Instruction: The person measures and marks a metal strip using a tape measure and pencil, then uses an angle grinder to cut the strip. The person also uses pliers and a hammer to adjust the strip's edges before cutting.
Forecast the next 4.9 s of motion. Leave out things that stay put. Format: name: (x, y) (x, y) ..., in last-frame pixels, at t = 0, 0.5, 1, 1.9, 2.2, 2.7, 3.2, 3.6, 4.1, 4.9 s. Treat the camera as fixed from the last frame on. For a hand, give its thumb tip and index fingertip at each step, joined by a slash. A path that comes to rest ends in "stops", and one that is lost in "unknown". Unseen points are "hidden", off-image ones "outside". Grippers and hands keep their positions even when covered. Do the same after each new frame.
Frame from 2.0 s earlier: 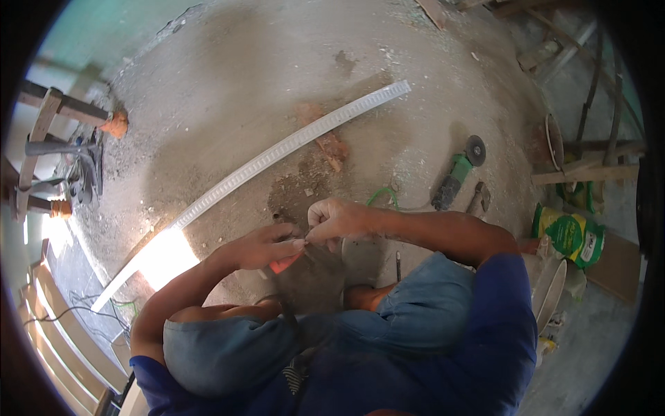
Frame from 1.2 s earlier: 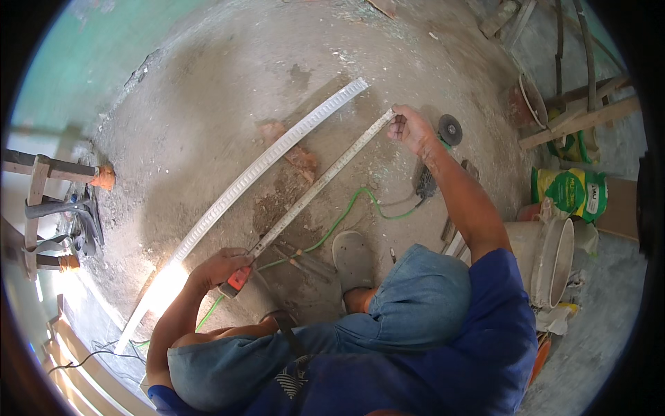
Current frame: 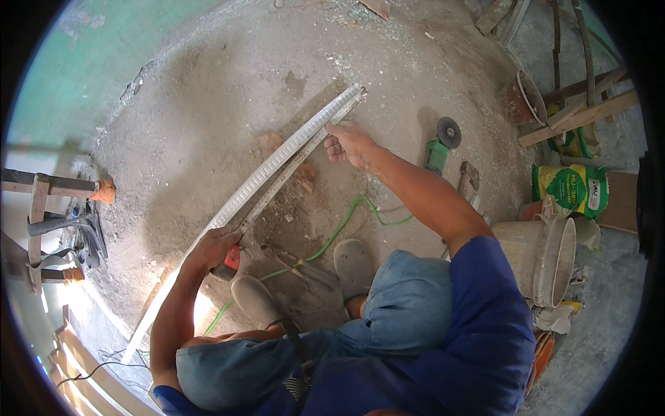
red and black tape measure: (229, 261) (207, 246) (202, 251) (205, 253) (208, 253) (200, 252) (192, 256) (197, 249) (200, 249) (209, 249)
long silver metal strip: (249, 185) (258, 179) (258, 176) (259, 177) (254, 160) (244, 166) (246, 171) (253, 174) (246, 164) (267, 183)
left hand: (238, 235)/(237, 245) (213, 215)/(217, 230) (207, 220)/(212, 235) (210, 222)/(215, 236) (214, 223)/(218, 236) (204, 221)/(210, 236) (192, 224)/(200, 236) (200, 216)/(207, 229) (204, 214)/(211, 228) (212, 219)/(217, 233)
right hand: (327, 126)/(326, 134) (323, 115)/(325, 132) (312, 114)/(314, 122) (320, 116)/(317, 119) (315, 104)/(311, 109) (297, 103)/(303, 113) (300, 94)/(299, 106) (307, 104)/(308, 109) (311, 96)/(315, 112) (326, 119)/(317, 119)

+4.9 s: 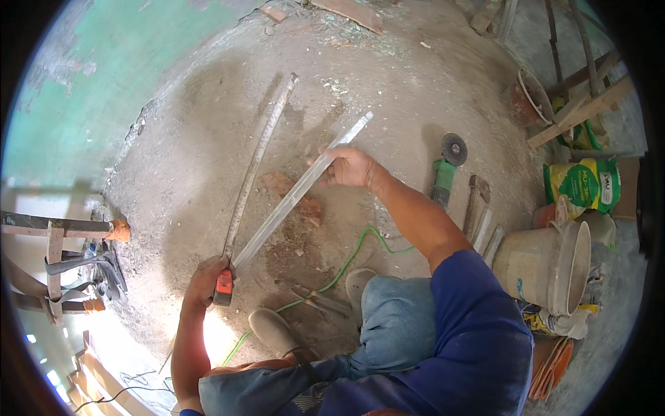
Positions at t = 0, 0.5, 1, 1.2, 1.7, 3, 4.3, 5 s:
red and black tape measure: (223, 286) (227, 288) (227, 285) (225, 286) (225, 291) (207, 317) (204, 316) (209, 313)
long silver metal strip: (275, 218) (275, 210) (274, 216) (273, 218) (271, 219) (262, 230) stops
black pencil with white cap: hidden hidden hidden hidden hidden (404, 289) (410, 288) (350, 238)
left hand: (224, 258)/(230, 270) (235, 261)/(237, 274) (236, 259)/(237, 272) (233, 260)/(234, 274) (234, 264)/(235, 278) (210, 294)/(206, 293) stops
right hand: (327, 152)/(319, 151) (317, 150)/(316, 146) (318, 152)/(317, 148) (321, 151)/(319, 149) (324, 149)/(322, 147) (390, 123)/(387, 123) (409, 298)/(416, 296) (353, 231)/(353, 227)

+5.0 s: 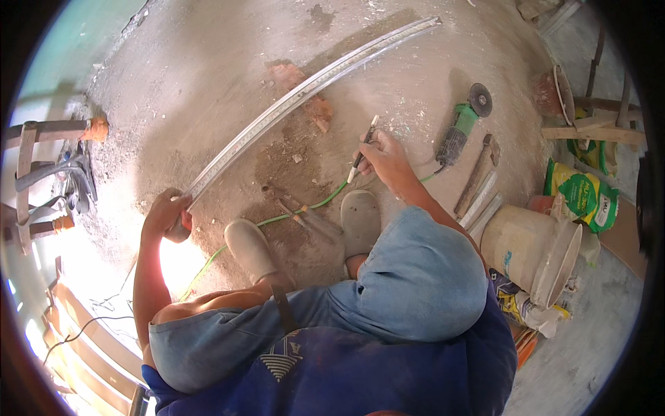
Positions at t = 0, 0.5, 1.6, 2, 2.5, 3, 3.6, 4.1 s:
black pencil with white cap: (363, 149) (354, 164) (350, 162) (352, 162) (360, 135) (156, 380) (252, 100) (230, 126)
right hand: (362, 146)/(361, 143) (351, 166)/(358, 166) (343, 169)/(357, 171) (343, 164)/(355, 169) (358, 134)/(358, 145) (215, 390)/(218, 364) (245, 115)/(251, 108) (248, 158)/(241, 142)

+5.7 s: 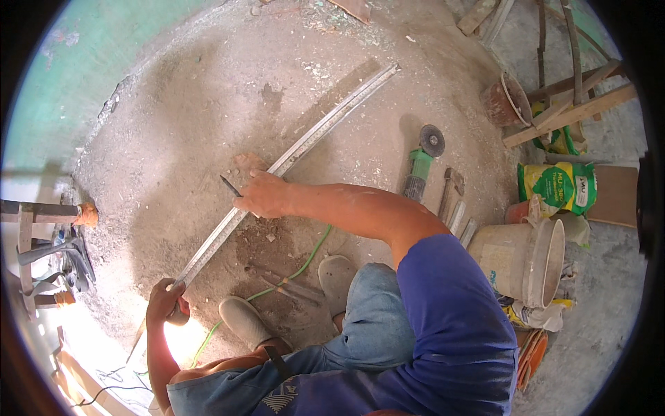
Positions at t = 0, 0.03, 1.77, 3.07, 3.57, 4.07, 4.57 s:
black pencil with white cap: (235, 191) (235, 190) (235, 193) (235, 189) (236, 188) (234, 175) (262, 142)
right hand: (253, 205)/(249, 204) (253, 205)/(248, 203) (252, 208)/(246, 204) (253, 205)/(246, 202) (254, 207)/(244, 200) (223, 189)/(219, 175) (249, 150)/(251, 152)

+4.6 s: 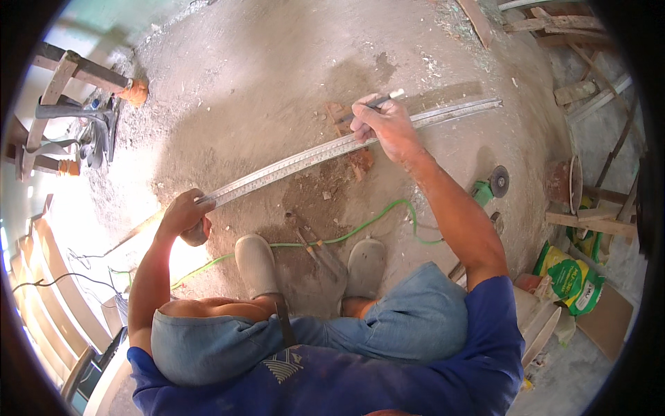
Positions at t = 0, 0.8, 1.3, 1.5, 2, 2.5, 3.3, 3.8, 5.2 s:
left hand: (211, 204)/(203, 203) (205, 205)/(196, 203) (204, 204)/(188, 209) (204, 204)/(193, 213) (203, 204)/(197, 216) (204, 205)/(198, 215) (203, 205)/(196, 215) (203, 204)/(197, 216) (200, 209)/(191, 221)
right hand: (355, 106)/(353, 109) (359, 103)/(360, 112) (358, 106)/(359, 115) (358, 108)/(359, 117) (357, 109)/(358, 119) (356, 111)/(358, 120) (354, 112)/(357, 119) (356, 113)/(361, 125) (355, 115)/(361, 128)

